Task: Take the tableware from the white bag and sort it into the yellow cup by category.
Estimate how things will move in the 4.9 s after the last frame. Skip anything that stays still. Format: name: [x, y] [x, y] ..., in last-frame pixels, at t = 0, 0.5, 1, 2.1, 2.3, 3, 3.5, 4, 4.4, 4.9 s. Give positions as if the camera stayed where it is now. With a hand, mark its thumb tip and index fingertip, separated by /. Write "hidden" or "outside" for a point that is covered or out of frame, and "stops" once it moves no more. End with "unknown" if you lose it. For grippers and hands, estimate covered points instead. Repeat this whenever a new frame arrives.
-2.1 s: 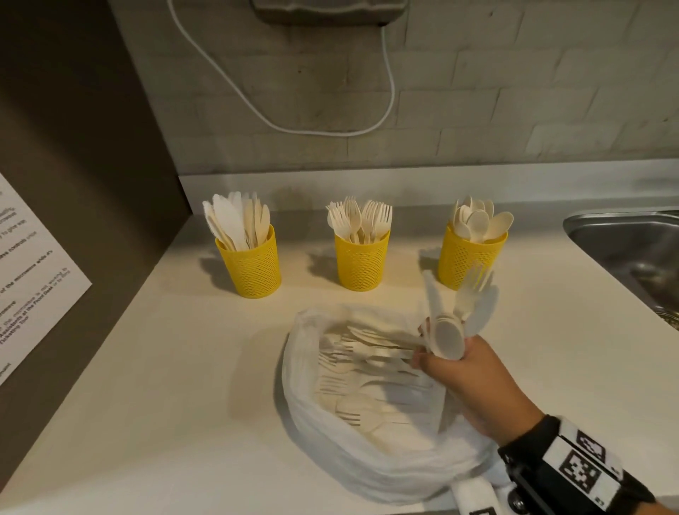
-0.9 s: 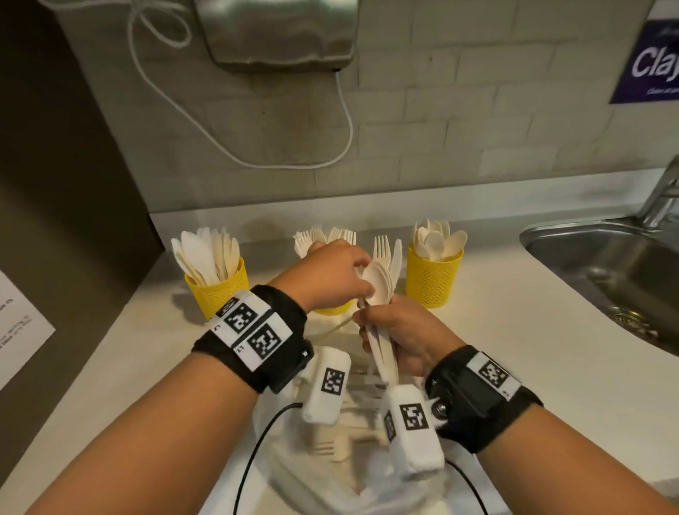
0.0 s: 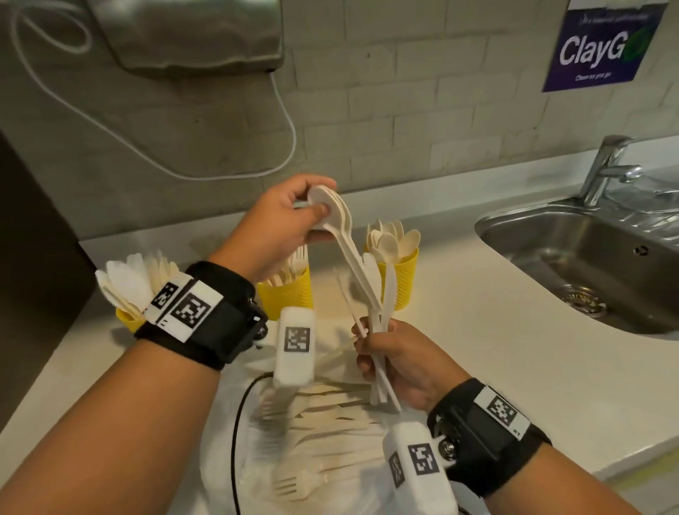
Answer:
bunch of white plastic cutlery: [378, 329] [406, 339] [403, 340] [335, 330] [346, 332] [337, 352] [375, 337] [368, 327] hidden hidden
stack of white plastic spoons: [346, 242] [397, 214] [390, 241] hidden hidden hidden hidden hidden hidden hidden
white plastic fork: hidden hidden hidden [269, 253] [246, 226] hidden hidden hidden hidden hidden
white plastic fork: hidden hidden hidden hidden hidden [330, 314] [257, 228] hidden hidden hidden
left hand: [326, 206]/[337, 186] [383, 181]/[392, 168] [392, 230]/[391, 217] [263, 245]/[272, 241] [248, 220]/[226, 202] [318, 291]/[340, 271] [236, 200]/[237, 179] [263, 263]/[250, 226] unknown
right hand: [354, 351]/[355, 336] [387, 352]/[385, 336] [388, 351]/[381, 335] [317, 346]/[309, 334] [326, 348]/[321, 332] [316, 368]/[302, 351] [354, 313]/[349, 316] [362, 321]/[348, 308] unknown

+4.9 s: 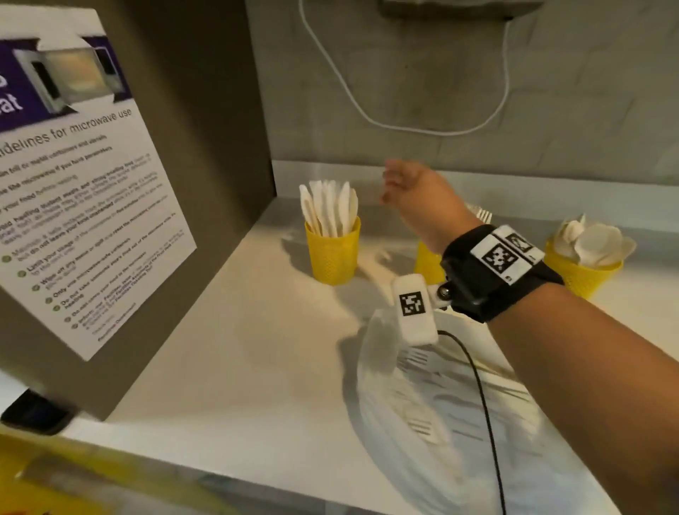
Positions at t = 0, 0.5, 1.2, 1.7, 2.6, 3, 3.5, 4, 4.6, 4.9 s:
bunch of white plastic cutlery: hidden hidden [432, 374] [436, 372] [409, 360] [505, 329] [517, 382] [518, 330] [486, 329] [495, 341]
few white plastic forks: hidden hidden hidden hidden hidden hidden hidden hidden [470, 291] [471, 311]

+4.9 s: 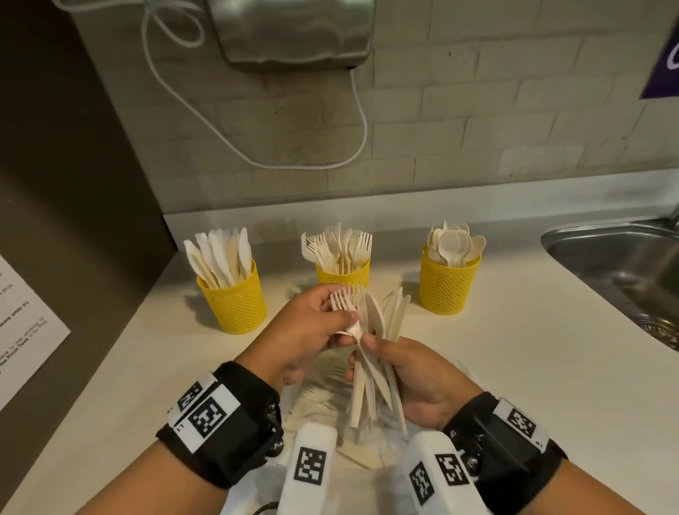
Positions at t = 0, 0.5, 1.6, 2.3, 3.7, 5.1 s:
bunch of white plastic cutlery: [379, 356] [410, 348] [407, 349] [401, 351] [407, 356] [519, 353]
few white plastic forks: [355, 332] [323, 216] hidden hidden hidden hidden
white plastic fork: hidden hidden [354, 275] [352, 251] hidden hidden
pair of white plastic spoons: hidden hidden hidden [393, 348] [399, 346] [465, 203]
left hand: [356, 314]/[358, 292] [305, 192]/[293, 160] [334, 248]/[335, 221] [356, 251]/[372, 228] [335, 236]/[342, 230] [468, 175]/[471, 148]
right hand: [360, 336]/[343, 342] [392, 324]/[390, 325] [387, 333]/[381, 326] [379, 357]/[367, 340] [384, 355]/[374, 349] [503, 318]/[491, 322]

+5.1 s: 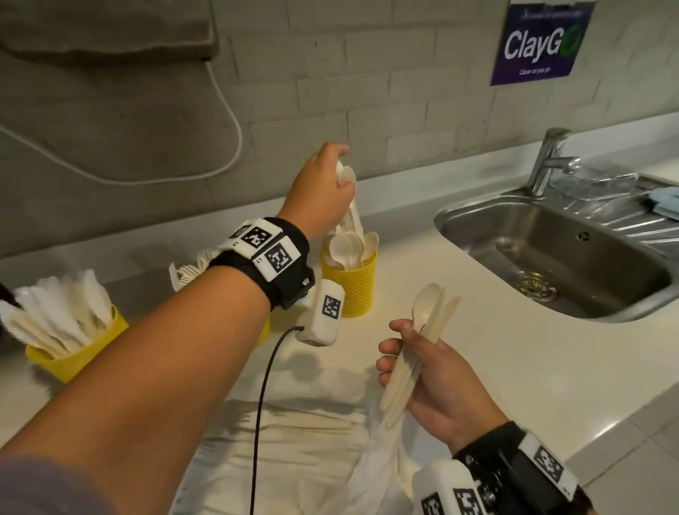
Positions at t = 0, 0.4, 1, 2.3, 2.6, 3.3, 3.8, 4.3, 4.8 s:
bunch of white plastic cutlery: [417, 353] [422, 353] [387, 363] hidden hidden hidden hidden hidden hidden
white plastic spoon: [416, 331] [422, 330] [321, 218] hidden hidden hidden hidden hidden hidden
bunch of white plastic cutlery: hidden hidden hidden hidden hidden [275, 408] [270, 406] [285, 388] [285, 340]
left hand: [344, 174]/[343, 145] [361, 214]/[357, 192] [306, 190]/[304, 155] unknown
right hand: [398, 320]/[388, 326] [403, 322]/[393, 323] [362, 337]/[352, 332] unknown

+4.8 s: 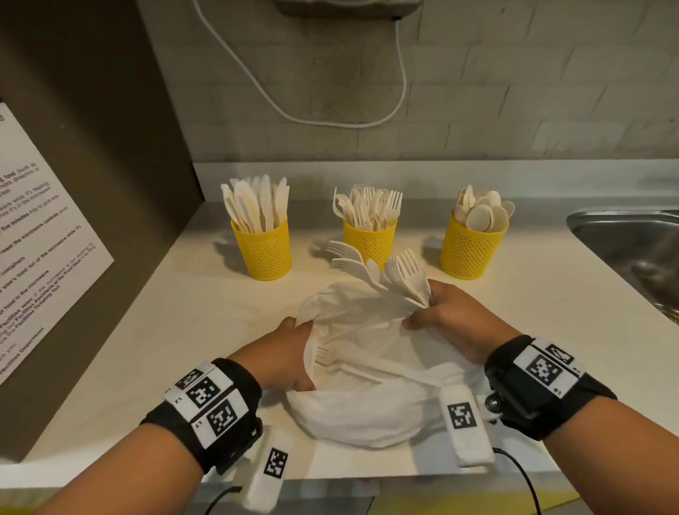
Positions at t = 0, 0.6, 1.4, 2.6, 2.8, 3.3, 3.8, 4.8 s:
bunch of white plastic cutlery: [395, 281] [458, 259] [384, 304] [393, 299] [388, 290] [399, 289] [416, 298] [405, 306]
few white plastic forks: hidden hidden hidden [376, 262] [376, 253] [379, 218] [371, 171] hidden
stack of white plastic forks: hidden hidden hidden hidden hidden [420, 257] [436, 267] [424, 270]
left hand: [319, 390]/[315, 319] [317, 392]/[314, 322] [319, 328]/[310, 289] [393, 266]/[390, 234] [392, 241]/[390, 230] [383, 190]/[382, 187] [350, 133]/[375, 120] [435, 278]/[428, 235]
right hand: [403, 327]/[389, 302] [434, 280]/[427, 264] [370, 330]/[379, 320] [372, 287]/[366, 275] [370, 278]/[367, 266] [383, 275]/[379, 273] [400, 279]/[400, 272] [402, 286]/[390, 276]

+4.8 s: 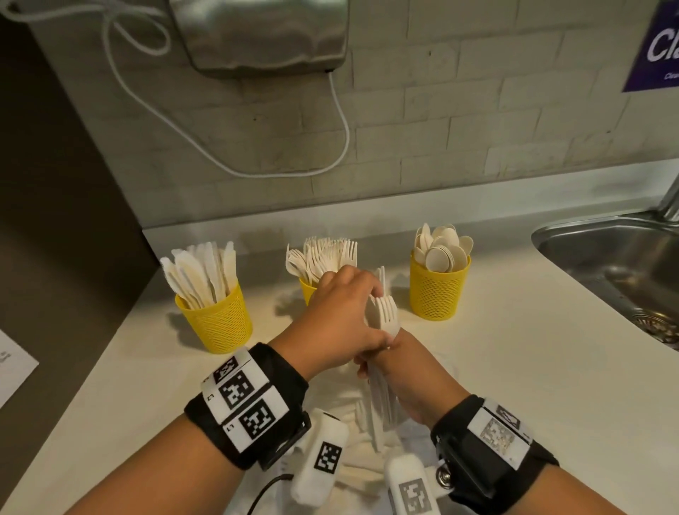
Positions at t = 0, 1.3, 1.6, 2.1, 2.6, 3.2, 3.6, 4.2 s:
bunch of white plastic cutlery: [382, 356] [382, 346] [415, 357] [448, 353] hidden hidden hidden hidden
white plastic spoon: hidden [378, 325] [381, 219] [431, 245] hidden hidden hidden hidden
left hand: [396, 339]/[383, 290] [378, 298]/[392, 276] [354, 178]/[359, 169] [426, 228]/[432, 223] unknown
right hand: [365, 349]/[352, 338] [361, 334]/[357, 330] [396, 346]/[393, 334] [435, 331]/[428, 323] unknown

